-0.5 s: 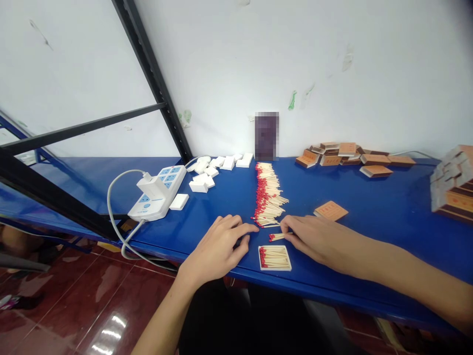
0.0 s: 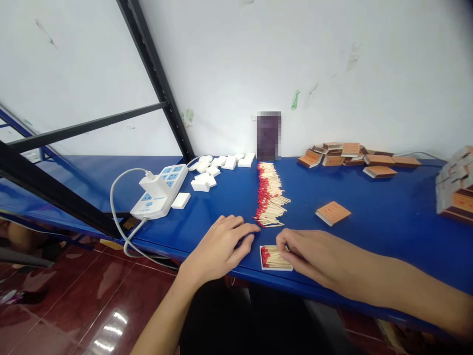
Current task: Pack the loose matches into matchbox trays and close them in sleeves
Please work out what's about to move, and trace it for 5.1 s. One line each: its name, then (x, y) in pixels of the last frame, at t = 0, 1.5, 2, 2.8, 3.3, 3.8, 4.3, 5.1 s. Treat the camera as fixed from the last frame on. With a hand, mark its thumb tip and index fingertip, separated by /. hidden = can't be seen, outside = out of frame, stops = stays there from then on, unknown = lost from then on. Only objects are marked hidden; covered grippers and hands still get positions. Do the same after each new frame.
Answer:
white matchbox tray: (275, 258) (273, 252) (262, 264) hidden hidden hidden hidden hidden
orange matchbox sleeve: (333, 213) hidden (279, 263) outside outside outside stops
white matchbox tray: (200, 185) (200, 185) (200, 185) (200, 185) (202, 187) (207, 191) (243, 245) (254, 243)
orange matchbox sleeve: (379, 172) (379, 172) (379, 172) (379, 172) (379, 172) (371, 172) (355, 198) (355, 200)
left hand: (251, 237)/(260, 233) (271, 272)/(272, 243) (274, 294)/(272, 240) (218, 206)/(216, 190) (201, 192)/(202, 182) (206, 205)/(209, 199) (238, 248)/(232, 249) (262, 267)/(259, 239)

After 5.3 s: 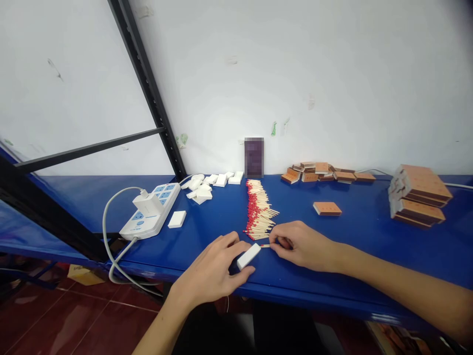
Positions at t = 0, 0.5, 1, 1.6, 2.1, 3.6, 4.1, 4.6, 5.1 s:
white matchbox tray: (248, 256) (254, 271) (252, 269) (255, 269) (252, 271) (259, 269) stops
left hand: (252, 271)/(257, 255) (248, 290)/(245, 257) (249, 291)/(235, 257) (255, 297)/(233, 265) (250, 302)/(233, 265) (263, 289)/(256, 259) (246, 252)/(250, 238) (243, 252)/(254, 238) (239, 254)/(254, 239)
right hand: (274, 246)/(278, 252) (272, 244)/(276, 251) (271, 247)/(272, 253) (271, 242)/(265, 248) (272, 243)/(271, 252) (266, 246)/(269, 253) (271, 243)/(261, 243) stops

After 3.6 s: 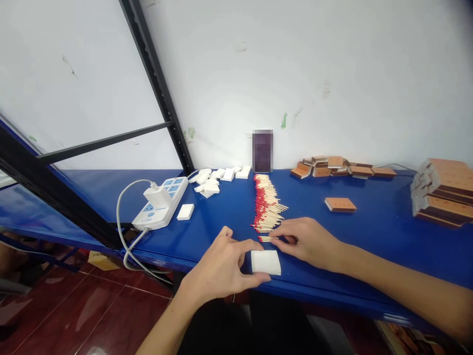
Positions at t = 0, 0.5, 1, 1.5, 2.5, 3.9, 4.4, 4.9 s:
left hand: (270, 281)/(263, 252) (253, 244)/(257, 231) (250, 245)/(261, 231) (246, 247)/(261, 233) (244, 248)/(261, 234) (245, 244)/(258, 234) (247, 244)/(257, 230) (246, 244)/(257, 229)
right hand: (274, 239)/(277, 247) (279, 237)/(268, 237) (276, 240)/(266, 236) (276, 240)/(265, 234) (278, 240)/(269, 240) (277, 236)/(273, 243) (277, 237)/(264, 235) (277, 237)/(264, 234)

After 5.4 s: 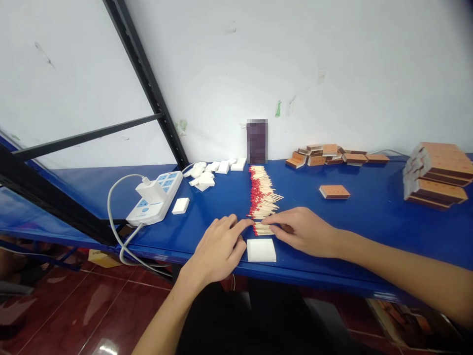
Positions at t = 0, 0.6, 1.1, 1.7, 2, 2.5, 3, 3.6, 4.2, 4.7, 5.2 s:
left hand: (240, 236)/(255, 223) (242, 235)/(255, 223) (242, 235)/(255, 223) (242, 236)/(255, 224) (242, 235)/(255, 224) (242, 236)/(255, 224) (242, 235)/(255, 224) (250, 227)/(256, 227) (258, 229)/(252, 226) stops
right hand: (272, 227)/(262, 229) (277, 233)/(260, 238) (276, 230)/(258, 234) (275, 229)/(258, 232) (275, 230)/(259, 234) (274, 228)/(257, 230) (269, 232)/(261, 232) (267, 229)/(264, 236) (268, 228)/(267, 230) (267, 227)/(267, 231) (269, 228)/(272, 230)

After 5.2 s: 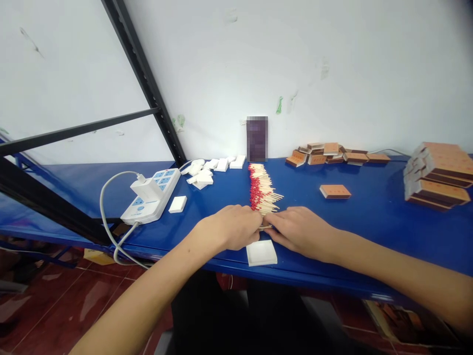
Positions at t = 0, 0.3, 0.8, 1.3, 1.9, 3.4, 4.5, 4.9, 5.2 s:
small bunch of matches: (264, 227) (263, 225) (261, 223) (261, 252) stops
left hand: (256, 232)/(252, 232) (256, 232)/(249, 234) (253, 230)/(247, 232) (257, 262)/(245, 263) (255, 228)/(249, 231) (237, 226)/(238, 232) (233, 231)/(257, 224) (234, 229)/(250, 216) (241, 225)/(246, 214)
right hand: (269, 229)/(272, 230) (269, 229)/(271, 228) (268, 228)/(269, 226) (271, 255)/(277, 260) (271, 258)/(273, 248) (276, 225)/(269, 226) (275, 231)/(259, 231) (276, 231)/(259, 233) (275, 225)/(261, 223)

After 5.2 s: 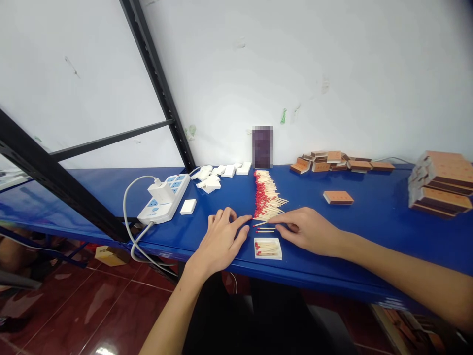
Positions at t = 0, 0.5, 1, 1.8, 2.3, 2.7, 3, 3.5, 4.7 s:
left hand: (248, 226)/(252, 216) (245, 228)/(254, 221) (243, 230)/(257, 224) (243, 231)/(259, 227) (243, 232)/(259, 228) (243, 230)/(259, 224) (242, 228)/(254, 220) stops

